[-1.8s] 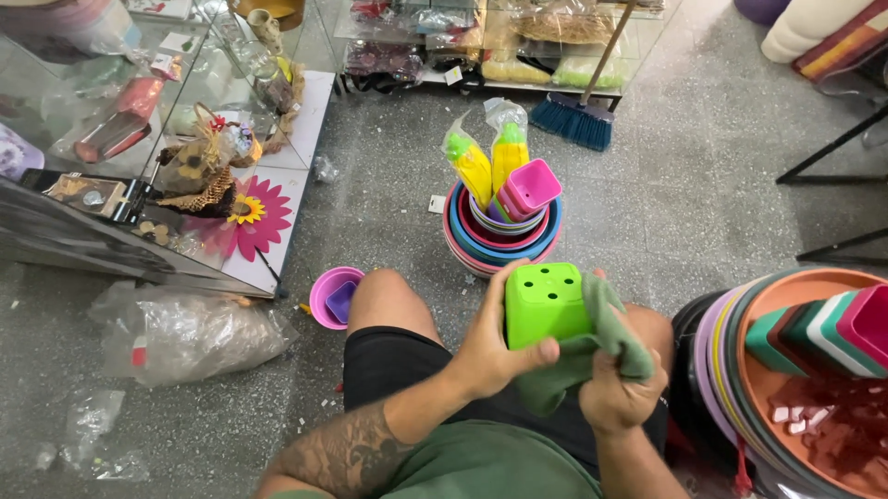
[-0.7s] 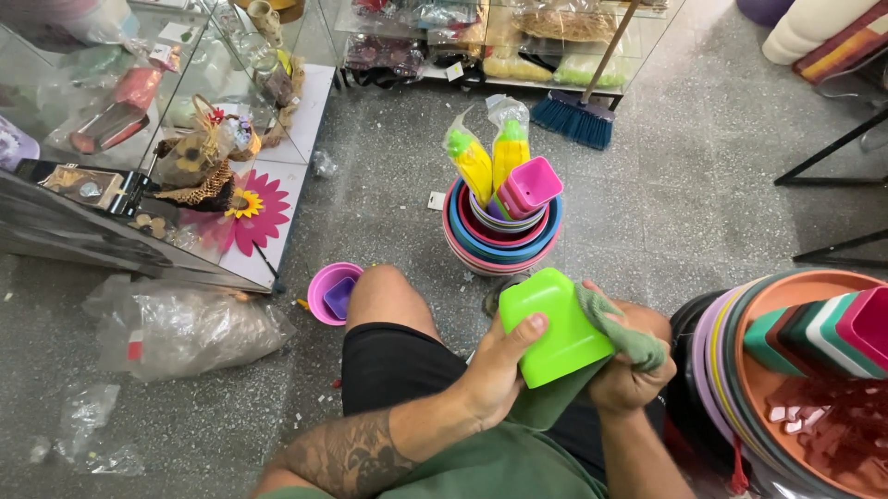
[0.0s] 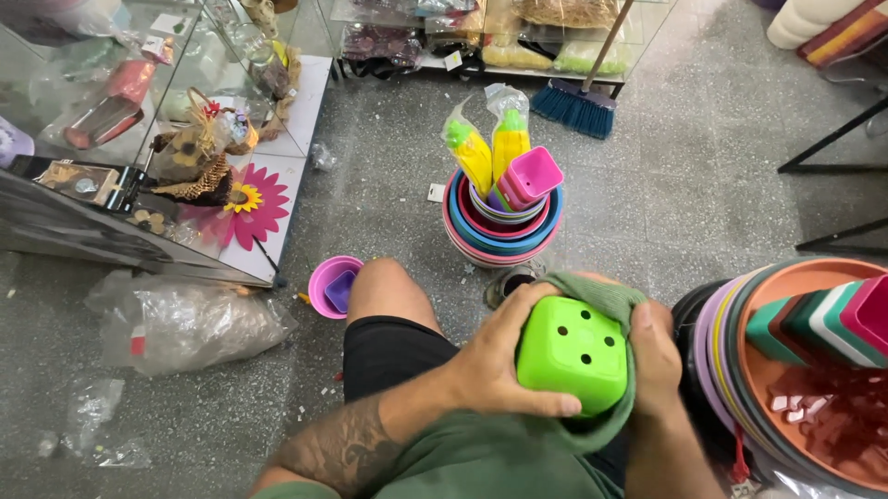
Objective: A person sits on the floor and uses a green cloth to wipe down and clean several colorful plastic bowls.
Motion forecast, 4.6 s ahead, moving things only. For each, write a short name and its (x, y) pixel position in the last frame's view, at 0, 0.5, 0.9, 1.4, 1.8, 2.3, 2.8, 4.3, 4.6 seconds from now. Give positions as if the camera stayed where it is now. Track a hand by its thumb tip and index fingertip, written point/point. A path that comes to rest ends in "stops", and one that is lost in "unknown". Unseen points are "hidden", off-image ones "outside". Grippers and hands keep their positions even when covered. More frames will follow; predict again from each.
lime green square plastic pot: (572, 356) (563, 356) (531, 307) (528, 314) (552, 329) (506, 297) (532, 312) (552, 348) (563, 340)
green cleaning cloth: (613, 326) (616, 328) (646, 296) (639, 320) (579, 391) (555, 289) (569, 334) (605, 368) (629, 365)
left hand: (564, 398)/(559, 285) (547, 385)/(568, 284) (517, 326)/(523, 249) (522, 320)/(524, 260) (548, 339)/(542, 271) (510, 299)/(503, 255) (543, 344)/(506, 263) (555, 381)/(549, 298) (561, 330)/(531, 276)
right hand: (635, 312)/(586, 274) (640, 285)/(591, 290) (717, 272)/(694, 239) (702, 299)/(664, 283) (618, 314)/(585, 284) (559, 345)/(563, 293) (548, 356)/(560, 258) (628, 339)/(590, 296) (620, 331)/(586, 287)

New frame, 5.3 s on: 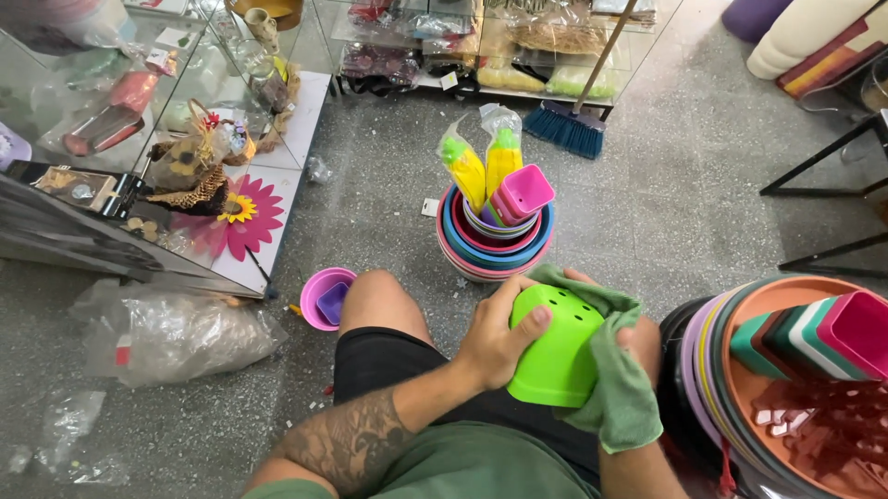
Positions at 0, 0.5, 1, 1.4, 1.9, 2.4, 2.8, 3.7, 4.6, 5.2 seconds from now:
lime green square plastic pot: (555, 345) (558, 339) (556, 353) (537, 344) (517, 323) (503, 307) (510, 303) (509, 311) (528, 333) (530, 323)
green cleaning cloth: (619, 371) (609, 367) (617, 366) (547, 361) (549, 340) (528, 357) (536, 318) (528, 343) (557, 353) (560, 368)
left hand: (550, 317)/(547, 293) (578, 344)/(543, 276) (582, 400)/(553, 272) (535, 352)/(545, 280) (534, 357)/(520, 261) (510, 341)/(522, 249) (509, 331)/(536, 251) (504, 343)/(521, 248) (528, 369)/(534, 267) (539, 365)/(532, 254)
right hand: (605, 330)/(579, 283) (599, 317)/(571, 285) (591, 330)/(569, 292) (547, 337)/(542, 280) (549, 359)/(536, 298) (532, 362)/(539, 282) (544, 322)/(539, 253) (537, 375)/(537, 269) (542, 408)/(551, 290) (567, 408)/(559, 289)

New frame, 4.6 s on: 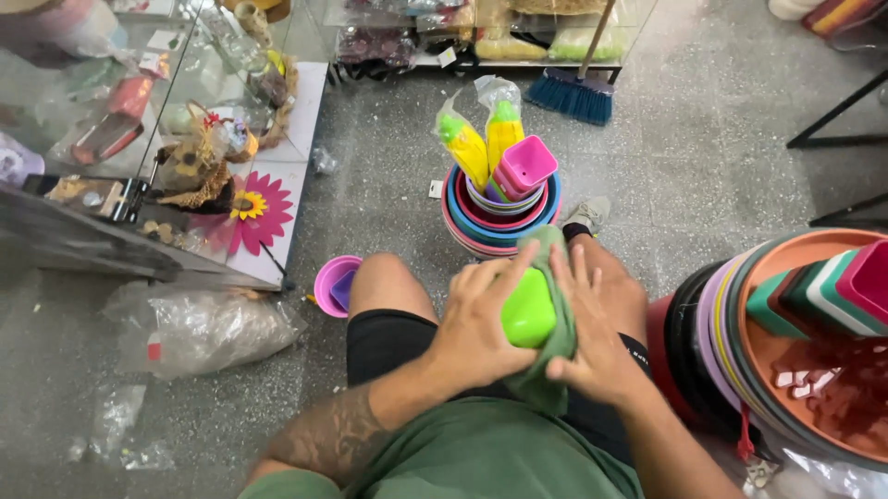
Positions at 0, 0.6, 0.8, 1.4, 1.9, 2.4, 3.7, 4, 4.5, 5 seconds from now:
lime green square plastic pot: (527, 308) (528, 298) (533, 302) (518, 284) (522, 307) (528, 326) (560, 335) (552, 326) (532, 317) (532, 320)
green cleaning cloth: (556, 326) (560, 341) (559, 323) (549, 339) (565, 340) (644, 336) hidden (531, 380) (535, 396) (511, 404)
left hand: (531, 344)/(529, 241) (540, 340)/(525, 228) (543, 344)/(541, 230) (538, 335)/(519, 219) (542, 360)/(512, 235) (534, 379)/(519, 268) (547, 371)/(535, 270) (546, 337)/(530, 268) (508, 306)/(514, 268) (512, 302)/(520, 267)
right hand: (543, 381)/(549, 264) (567, 380)/(557, 262) (566, 398)/(557, 263) (568, 420)/(555, 249) (581, 333)/(571, 295) (752, 346)/(692, 301) (558, 300)/(563, 290) (576, 322)/(570, 313) (563, 359)/(539, 312) (529, 363)/(523, 352)

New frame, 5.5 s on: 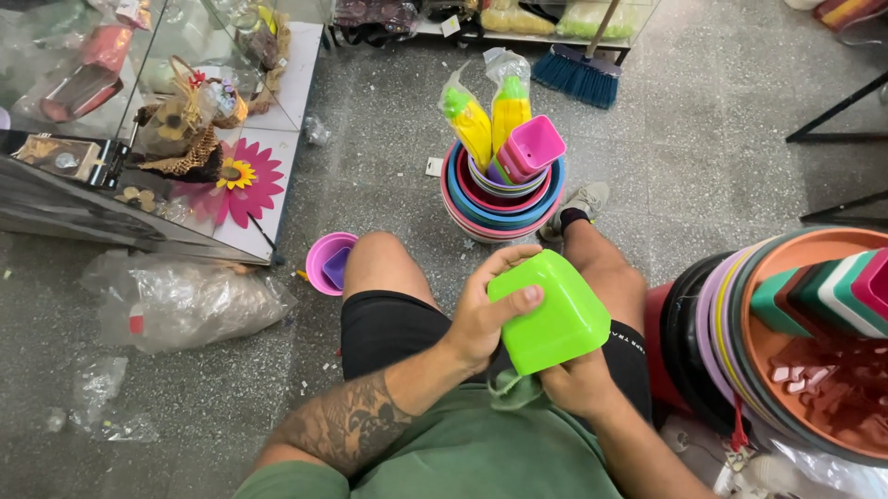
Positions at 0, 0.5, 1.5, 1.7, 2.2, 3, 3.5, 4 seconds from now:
lime green square plastic pot: (548, 312) (546, 314) (549, 315) (550, 325) (513, 274) (503, 290) (538, 279) (537, 307)
green cleaning cloth: (515, 390) (514, 393) (513, 389) (510, 403) (554, 358) (624, 350) (612, 360) (508, 397)
left hand: (541, 293)/(538, 247) (542, 299)/(534, 245) (538, 307)/(535, 249) (529, 318)/(541, 255) (454, 240)/(501, 233) (460, 226)/(548, 238) (479, 256)/(513, 229) (495, 293)/(503, 252)
right hand: (530, 341)/(524, 331) (528, 336)/(523, 326) (525, 336)/(520, 327) (527, 349)/(523, 340) (572, 378)/(566, 338) (680, 348)/(681, 307) (661, 374)/(659, 335) (525, 364)/(510, 352)

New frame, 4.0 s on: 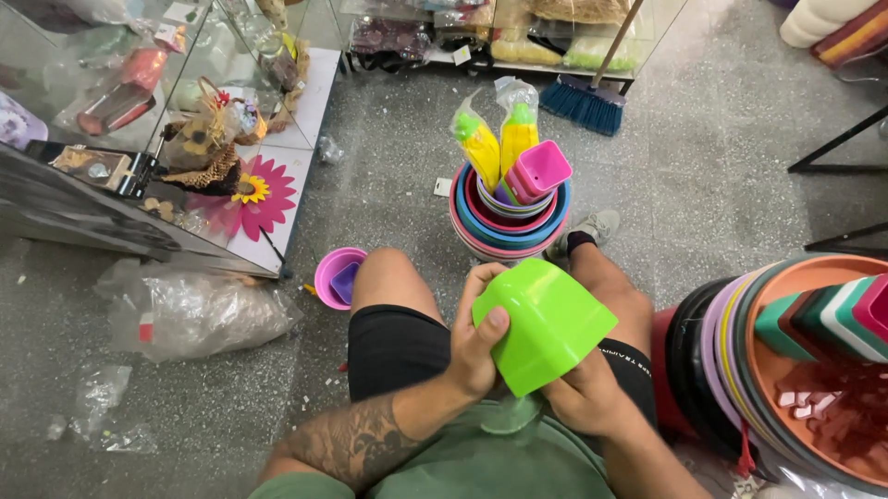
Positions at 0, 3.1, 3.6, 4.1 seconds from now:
lime green square plastic pot: (542, 324) (559, 345) (563, 340) (547, 320)
left hand: (502, 310)/(510, 270) (528, 361)/(518, 294) (531, 349)/(523, 290) (510, 311)/(514, 265)

